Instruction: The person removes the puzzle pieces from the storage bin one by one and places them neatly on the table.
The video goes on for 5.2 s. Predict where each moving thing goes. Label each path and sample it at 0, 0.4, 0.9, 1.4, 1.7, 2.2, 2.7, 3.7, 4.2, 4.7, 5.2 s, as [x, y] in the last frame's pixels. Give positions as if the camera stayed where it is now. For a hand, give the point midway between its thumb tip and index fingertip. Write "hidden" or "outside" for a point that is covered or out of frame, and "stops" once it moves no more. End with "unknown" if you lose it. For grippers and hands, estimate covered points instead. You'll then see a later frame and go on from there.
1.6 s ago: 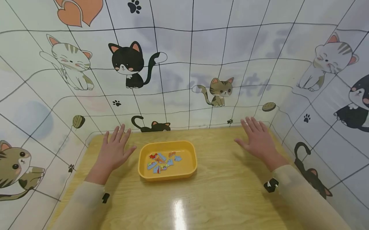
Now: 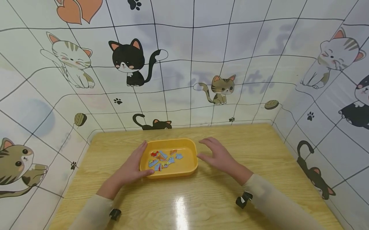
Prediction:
right hand: [200, 149] [194, 151] [181, 153] [177, 155] [177, 155] stops

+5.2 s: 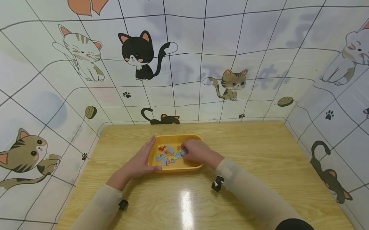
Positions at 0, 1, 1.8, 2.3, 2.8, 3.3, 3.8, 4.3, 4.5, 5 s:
small light blue puzzle piece: [184, 153] [183, 147] [197, 137] [209, 135] [215, 137] [214, 142] [215, 144] stops
right hand: [186, 154] [184, 148] [198, 138] [210, 135] [217, 138] [216, 143] [217, 144] [217, 145] [218, 145] [217, 142]

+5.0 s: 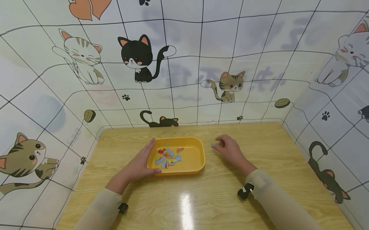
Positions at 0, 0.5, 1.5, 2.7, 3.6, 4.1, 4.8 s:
right hand: [216, 143] [209, 141] [182, 151] [179, 161] [181, 161] [180, 159] [182, 154]

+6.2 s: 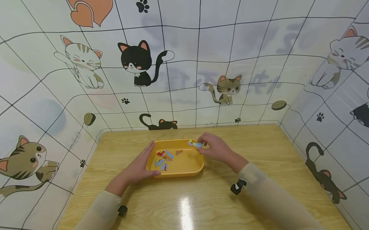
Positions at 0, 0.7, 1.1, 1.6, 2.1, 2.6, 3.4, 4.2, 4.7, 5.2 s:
long blue and yellow puzzle piece: [195, 144] [212, 139] [220, 139] [223, 140] [223, 143] [220, 147] stops
right hand: [199, 147] [215, 143] [223, 143] [227, 143] [227, 146] [225, 151] [224, 152] [224, 152] [225, 151] [220, 146]

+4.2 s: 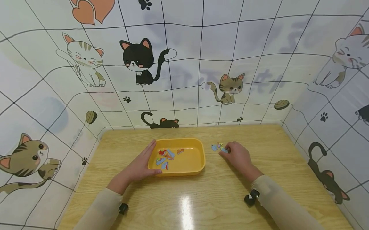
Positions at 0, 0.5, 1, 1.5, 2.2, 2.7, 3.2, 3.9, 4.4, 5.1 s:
right hand: [226, 151] [227, 150] [222, 145] [213, 142] [195, 145] [185, 148] [180, 151] [180, 151] [180, 155] [180, 156]

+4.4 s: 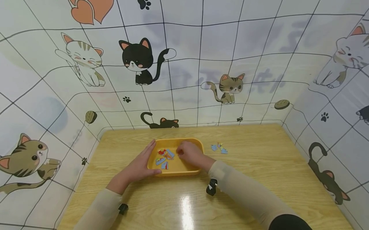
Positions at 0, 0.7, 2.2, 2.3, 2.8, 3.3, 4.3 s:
small orange puzzle piece: [180, 152] [180, 153] [179, 153] [179, 152] [182, 148] [194, 141] [221, 135]
right hand: [180, 155] [180, 156] [180, 155] [180, 154] [183, 150] [194, 142] [221, 136]

